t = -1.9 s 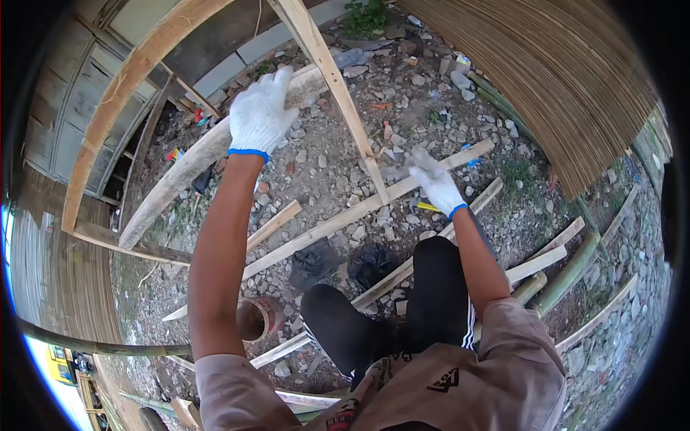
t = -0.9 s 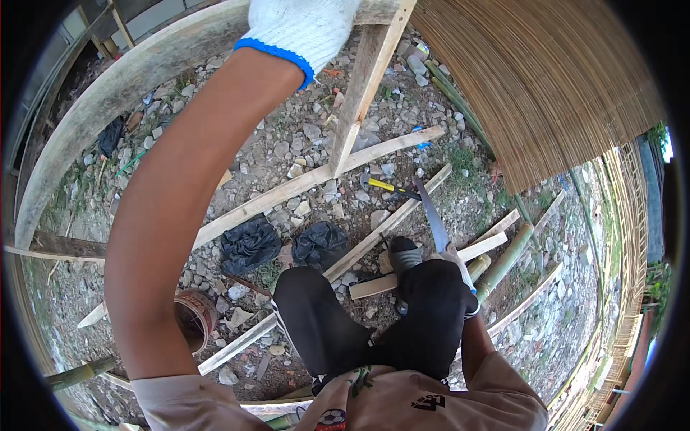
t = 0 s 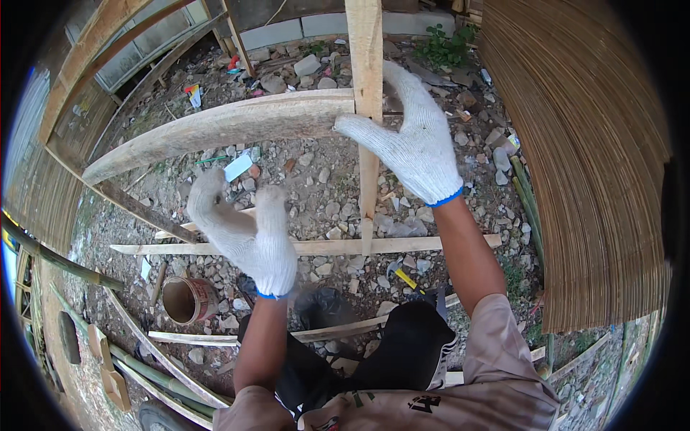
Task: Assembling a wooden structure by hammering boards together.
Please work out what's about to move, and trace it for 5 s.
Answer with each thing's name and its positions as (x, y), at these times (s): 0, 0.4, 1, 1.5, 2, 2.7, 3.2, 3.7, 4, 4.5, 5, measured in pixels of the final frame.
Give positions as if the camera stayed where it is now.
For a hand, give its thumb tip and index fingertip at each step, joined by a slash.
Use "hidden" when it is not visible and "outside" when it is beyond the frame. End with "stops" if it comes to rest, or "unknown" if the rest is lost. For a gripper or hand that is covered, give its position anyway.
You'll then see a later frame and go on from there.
weathered wooden board: (232, 122) (220, 124) (206, 128) (213, 126) (216, 113) (210, 125) (203, 124) (203, 124) (199, 123) (205, 119) (209, 116)
yellow-handled claw hammer: (409, 280) (409, 280) (409, 280) (409, 280) (412, 278) (461, 227) (409, 186) (422, 192) (420, 163) (447, 89) (389, 114)
left hand: (273, 182)/(216, 165) (225, 90)/(248, 89) (230, 95)/(253, 91) (229, 95)/(254, 89) (204, 93)/(230, 81) (242, 88)/(262, 89) (246, 85)/(272, 88) (253, 80)/(271, 87) (251, 78)/(272, 90) (266, 80)/(271, 89) (276, 80)/(281, 94)
right hand: (340, 128)/(376, 69) (337, 127)/(367, 72) (335, 122)/(365, 73) (453, 204)/(454, 192) (417, 279)/(424, 273) (448, 228)/(452, 215) (420, 182)/(425, 163) (429, 175)/(437, 158) (436, 168)/(442, 152) (482, 114)/(474, 80) (445, 120)/(450, 88)

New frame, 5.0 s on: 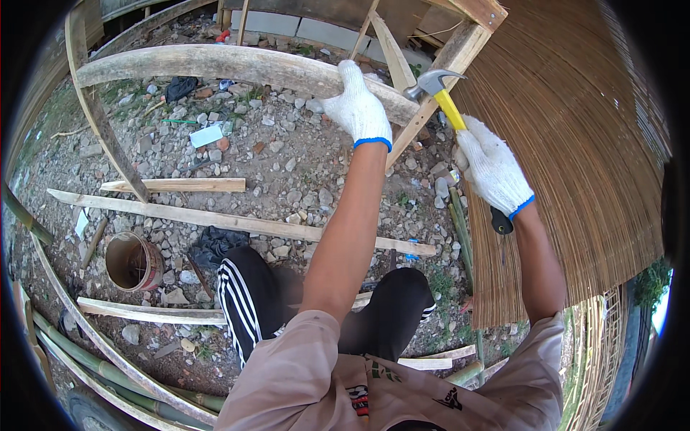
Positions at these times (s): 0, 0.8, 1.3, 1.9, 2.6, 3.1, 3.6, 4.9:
weathered wooden board: (253, 65) (256, 61) (251, 61) (276, 72) (239, 56) (252, 66) (244, 65) (255, 65)
yellow-handled claw hammer: (454, 116) (473, 144) (419, 159) (430, 164) (343, 156) (325, 145) (334, 142) (374, 164)
left hand: (342, 63)/(324, 75) (351, 60)/(336, 69) (352, 56)/(337, 69) (323, 55)/(326, 65) (260, 26)/(279, 35) (270, 34)/(294, 47) (262, 37)/(286, 47) (283, 45)/(297, 51)
right hand: (464, 130)/(463, 115) (487, 164)/(488, 145) (447, 174)/(447, 148) (412, 181)/(423, 155) (385, 180)/(401, 153) (377, 173)/(383, 151) (366, 174)/(369, 148) (392, 181)/(398, 162)

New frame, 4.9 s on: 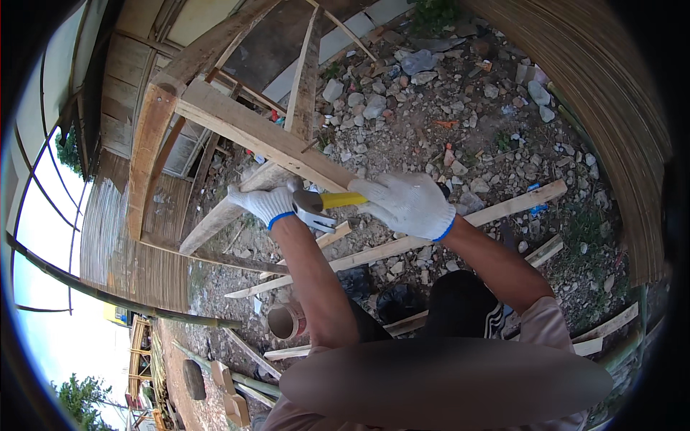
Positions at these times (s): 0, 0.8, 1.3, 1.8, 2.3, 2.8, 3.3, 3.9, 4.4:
weathered wooden board: (229, 208) (231, 207) (236, 204) (236, 204) (234, 205) (235, 209) (242, 203) (241, 205) (255, 217)
yellow-handled claw hammer: (350, 198) (461, 140) (430, 151) (385, 181) (416, 156) (351, 239) (368, 191) (360, 127) (366, 126)
left hand: (228, 183)/(246, 165) (235, 184)/(254, 171) (239, 178)/(260, 167) (237, 178)/(258, 167) (239, 183)/(259, 169) (239, 182)/(258, 167) (240, 182)/(258, 169) (245, 181)/(266, 165) (264, 196)/(288, 182)
right hand: (365, 210)/(359, 187) (459, 165)/(431, 165) (417, 176)/(403, 190) (401, 192)/(400, 200) (401, 195)/(402, 195) (369, 221)/(372, 209) (386, 207)/(387, 190) (333, 179)/(353, 152) (346, 172)/(372, 154)

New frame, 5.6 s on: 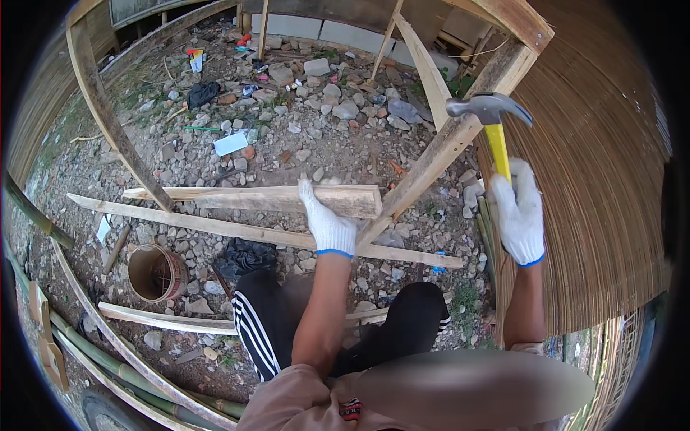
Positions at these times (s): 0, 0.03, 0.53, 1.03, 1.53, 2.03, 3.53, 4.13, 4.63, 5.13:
weathered wooden board: (286, 199) (287, 204) (300, 225) (301, 240) (277, 171) (265, 108) (276, 103) (282, 102) (280, 102) (289, 98)
yellow-handled claw hammer: (500, 159) (503, 150) (520, 171) (491, 238) (441, 267) (433, 268) (435, 264) (436, 264) (433, 267) (431, 274)
left hand: (300, 178)/(319, 176) (305, 182)/(323, 181) (326, 216)/(342, 214) (298, 227)/(310, 228) (272, 147)/(283, 145) (261, 79)/(270, 82) (272, 81)/(280, 82) (289, 81)/(303, 83) (284, 79)/(302, 82) (262, 73)/(290, 73)
right hand: (496, 176)/(497, 168) (504, 170)/(504, 162) (528, 190)/(529, 185) (493, 254)/(491, 255) (439, 279)/(433, 283) (429, 281)/(433, 275) (431, 279)/(431, 276) (431, 278)/(431, 277) (428, 280)/(431, 278) (428, 289)/(431, 281)

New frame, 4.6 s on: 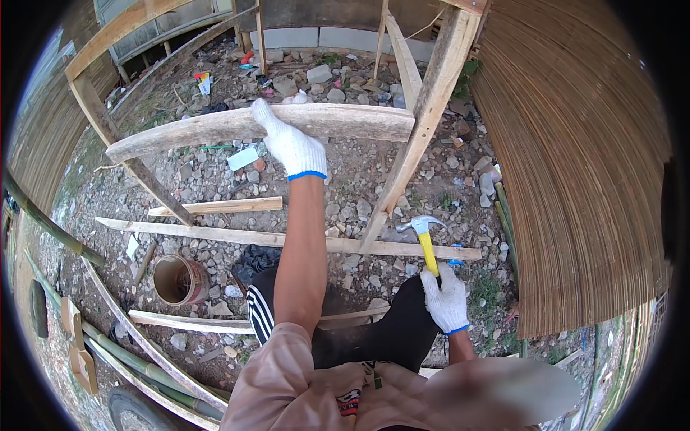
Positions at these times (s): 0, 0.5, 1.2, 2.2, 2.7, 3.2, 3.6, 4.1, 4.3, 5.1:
weathered wooden board: (257, 122) (263, 118) (275, 234) (301, 266) (307, 254) (218, 222) (415, 136) (431, 137) (417, 148) (402, 170)
yellow-handled claw hammer: (430, 259) (426, 266) (442, 273) (453, 242) (481, 217) (519, 211) (555, 198) (495, 189) (479, 174) (464, 133)
left hand: (252, 103)/(276, 100) (231, 103)/(262, 95) (266, 216)/(284, 213) (317, 263)/(328, 262) (307, 241)/(306, 240) (323, 253)/(292, 249) (378, 265)/(361, 243) (409, 234)/(392, 207) (406, 235)/(385, 206) (415, 234)/(395, 221)
right hand: (424, 272)/(430, 271) (422, 281)/(428, 274) (441, 281)/(441, 283) (448, 254)/(452, 253) (471, 227)/(470, 227) (508, 219)/(506, 210) (549, 206)/(544, 195) (508, 200)/(511, 189) (491, 181)/(498, 175) (484, 135)/(483, 130)

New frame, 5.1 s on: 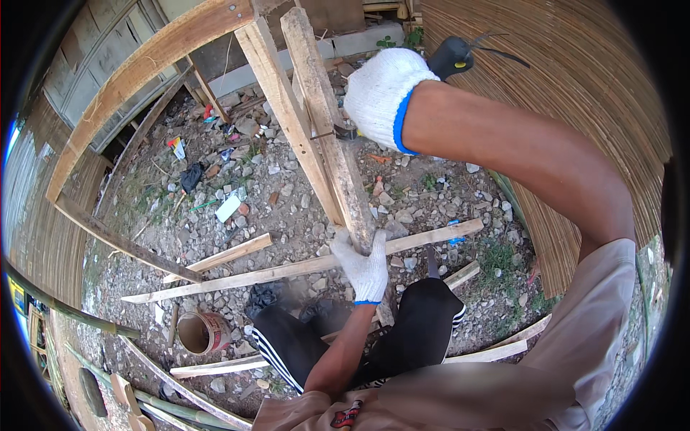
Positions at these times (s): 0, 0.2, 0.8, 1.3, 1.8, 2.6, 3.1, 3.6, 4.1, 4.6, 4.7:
weathered wooden board: (345, 178) (344, 179) (350, 203) (338, 222) (333, 224) (352, 233) (340, 232) (330, 210) (335, 204) (333, 190) (334, 191)
yellow-handled claw hammer: (361, 124) (355, 123) (372, 121) (370, 121) (357, 109) (372, 106) (362, 105) (370, 114) (382, 123) (387, 134) (388, 138)
left hand: (379, 235)/(354, 230) (377, 237)/(351, 230) (377, 242)/(348, 233) (355, 253)/(321, 236) (348, 241)/(309, 221) (358, 232)/(351, 228) (354, 218)/(336, 199) (343, 220)/(317, 200) (352, 218)/(319, 193) (362, 227)/(345, 207) (362, 231)/(349, 213)
right hand: (383, 116)/(385, 110) (378, 115)/(376, 109) (408, 109)/(407, 103) (394, 96)/(398, 88) (363, 72)/(371, 57) (394, 86)/(408, 73) (379, 72)/(385, 60) (402, 98)/(410, 86) (413, 122)/(417, 111) (417, 134)/(426, 121) (422, 132)/(426, 123)

